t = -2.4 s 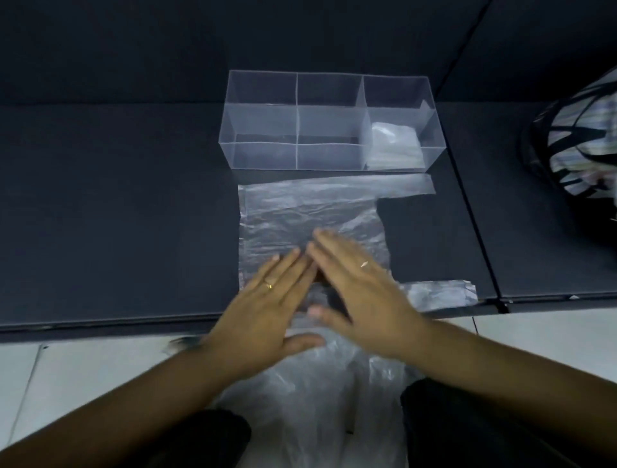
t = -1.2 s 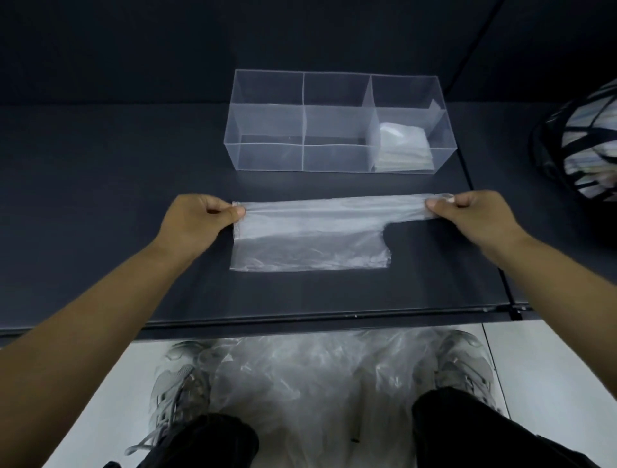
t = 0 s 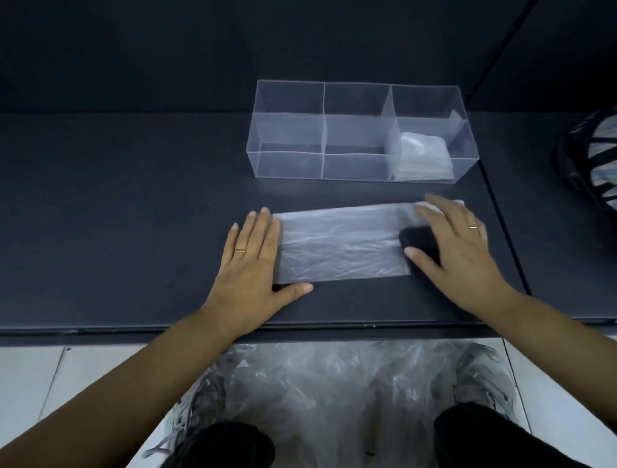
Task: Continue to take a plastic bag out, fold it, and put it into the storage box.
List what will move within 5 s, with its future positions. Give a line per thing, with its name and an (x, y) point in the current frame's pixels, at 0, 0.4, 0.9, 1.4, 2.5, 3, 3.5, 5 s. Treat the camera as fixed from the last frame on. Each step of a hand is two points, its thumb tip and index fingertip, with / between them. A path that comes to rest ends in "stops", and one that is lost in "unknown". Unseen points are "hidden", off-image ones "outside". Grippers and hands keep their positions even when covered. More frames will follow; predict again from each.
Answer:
translucent plastic bag: (342, 241) (344, 240) (347, 239) (346, 236) (361, 233) (377, 258) (364, 260) (341, 263)
left hand: (312, 282)/(275, 212) (341, 295)/(326, 249) (315, 265)/(320, 267) (256, 229)/(259, 239) (351, 278)/(331, 228) (349, 287)/(338, 236) (435, 274)/(456, 271) (339, 255)/(345, 270)
right hand: (405, 247)/(413, 211) (398, 270)/(399, 274) (367, 269)/(364, 264) (393, 221)/(396, 233) (445, 218)/(445, 202) (467, 278)/(475, 271) (478, 228)/(440, 238) (351, 285)/(345, 267)

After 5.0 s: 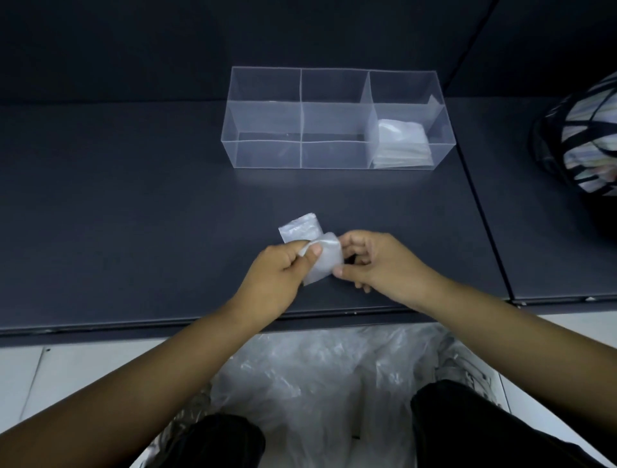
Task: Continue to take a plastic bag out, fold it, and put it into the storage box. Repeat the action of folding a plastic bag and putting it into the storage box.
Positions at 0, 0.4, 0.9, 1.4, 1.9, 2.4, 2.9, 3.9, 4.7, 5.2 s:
translucent plastic bag: (320, 251) (310, 250) (313, 247) (314, 247) (352, 237) (405, 129) (410, 127) stops
translucent plastic bag: hidden hidden hidden hidden hidden hidden hidden (379, 307) (369, 234) (384, 259)
left hand: (318, 243)/(326, 258) (291, 223)/(304, 234) (308, 258)/(299, 219) (322, 270)/(291, 213) (356, 232)/(339, 191) (384, 178)/(372, 137) (344, 280)/(330, 230) (372, 297)/(369, 270) (351, 222)/(319, 192) (392, 226)/(394, 192)
right hand: (332, 273)/(326, 255) (319, 244)/(332, 250) (312, 253)/(324, 248) (334, 240)/(336, 243) (361, 234)/(363, 200) (422, 119)/(432, 116) (428, 172)/(433, 159) (378, 217)/(396, 236) (370, 246)/(391, 199) (384, 189)/(381, 197)

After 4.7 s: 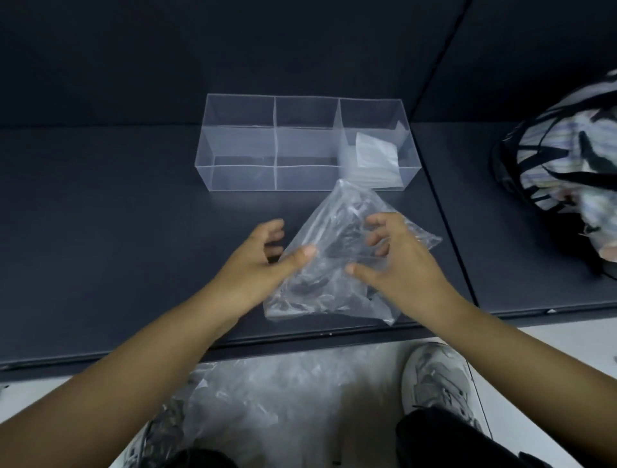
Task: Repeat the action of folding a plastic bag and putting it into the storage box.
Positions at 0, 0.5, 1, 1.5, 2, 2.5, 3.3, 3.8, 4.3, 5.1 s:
translucent plastic bag: (339, 256) (353, 281) (375, 271) (373, 254) (315, 318) (268, 297) (258, 294) (247, 283) (257, 280) (282, 275)
left hand: (318, 247)/(291, 215) (358, 249)/(360, 217) (326, 275)/(299, 197) (282, 233)/(286, 257) (338, 223)/(343, 246) (220, 228)/(222, 217) (224, 235)/(227, 241) (211, 230)/(211, 232) (215, 235)/(215, 235) (219, 205)/(223, 210)
right hand: (342, 267)/(360, 221) (351, 213)/(349, 220) (400, 209)/(397, 213) (463, 163)/(460, 182) (337, 206)/(345, 203) (416, 216)/(408, 217) (384, 279)/(390, 271) (424, 231)/(424, 235) (368, 239)/(369, 241) (402, 204)/(407, 193)

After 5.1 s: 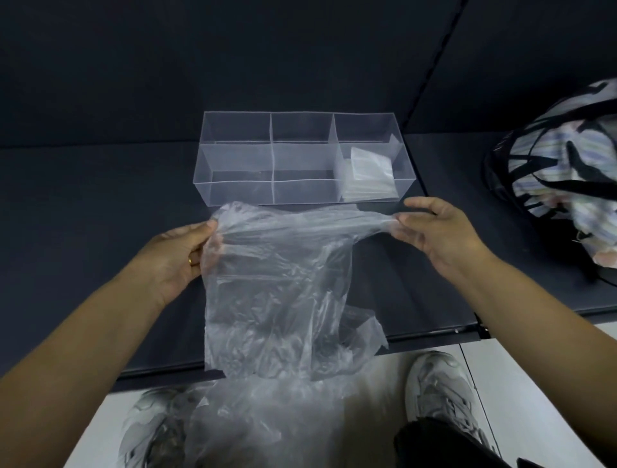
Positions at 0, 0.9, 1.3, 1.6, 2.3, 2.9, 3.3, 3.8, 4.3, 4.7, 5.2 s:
translucent plastic bag: (281, 290) (278, 277) (273, 291) (274, 275) (287, 288) (296, 282) (282, 286) (278, 292) (254, 297) (266, 271) (271, 266)
left hand: (218, 222)/(222, 226) (182, 231)/(209, 255) (220, 335)/(223, 322) (204, 293)/(206, 292) (213, 275)/(217, 255) (254, 274)/(232, 234) (272, 332)/(250, 287) (244, 382)/(252, 337) (194, 359)/(213, 353) (195, 257)/(193, 263) (245, 276)/(237, 248)
right hand: (398, 216)/(403, 205) (397, 256)/(385, 264) (397, 290)/(392, 304) (422, 281)/(422, 291) (337, 255)/(336, 230) (385, 246)/(403, 217) (305, 316)/(309, 273) (324, 346)/(327, 290) (361, 327)/(359, 337) (379, 240)/(382, 250) (369, 227)/(379, 237)

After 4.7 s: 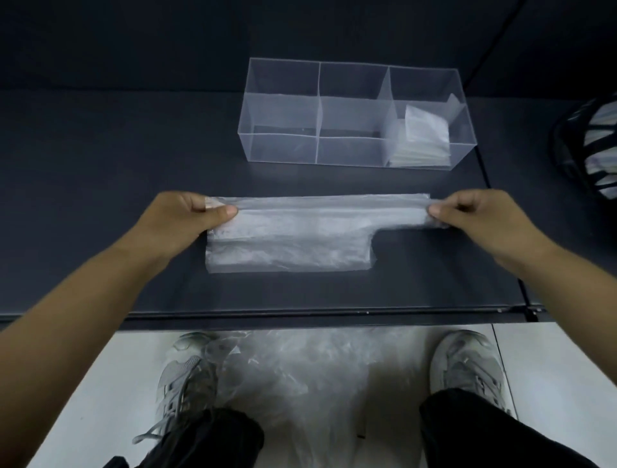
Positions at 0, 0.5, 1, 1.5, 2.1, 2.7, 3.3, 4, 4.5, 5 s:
translucent plastic bag: (307, 230) (310, 226) (309, 221) (314, 225) (314, 225) (314, 230) (311, 224) (325, 223) (332, 222) (333, 223)
left hand: (237, 209)/(235, 215) (286, 232)/(278, 204) (298, 257)/(275, 205) (331, 288)/(307, 223) (316, 272)/(304, 239) (311, 264)/(316, 250) (223, 227)/(229, 229) (311, 275)/(294, 226) stops
right hand: (428, 208)/(430, 219) (416, 195)/(426, 207) (287, 234)/(289, 196) (360, 269)/(361, 247) (372, 264)/(370, 251) (338, 291)/(338, 225) (354, 209)/(361, 215) (369, 208)/(369, 196) (374, 236)/(380, 193) (412, 207)/(421, 208)

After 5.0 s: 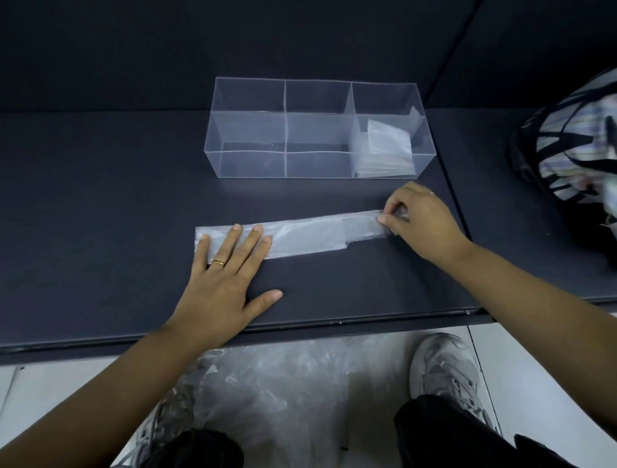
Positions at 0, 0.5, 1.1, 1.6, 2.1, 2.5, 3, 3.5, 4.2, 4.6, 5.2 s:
translucent plastic bag: (304, 235) (313, 261) (301, 240) (297, 246) (308, 254) (303, 247) (309, 242) (307, 243) (333, 255) (400, 131) (374, 141)
left hand: (278, 287)/(266, 237) (394, 339)/(380, 256) (280, 219)/(300, 223) (260, 221)/(268, 232) (282, 242)/(280, 220) (318, 288)/(330, 261) (294, 232)/(297, 232) (307, 264)/(290, 216) (332, 252)/(320, 211) (339, 150)/(344, 143) (337, 194)/(327, 139)
right hand: (381, 216)/(389, 217) (409, 304)/(403, 291) (321, 278)/(315, 266) (330, 256)/(331, 259) (337, 255)/(342, 248) (352, 250)/(350, 238) (323, 246)/(329, 249) (313, 239)/(321, 246) (341, 243)/(345, 216) (421, 128)/(424, 133) (374, 147)/(366, 159)

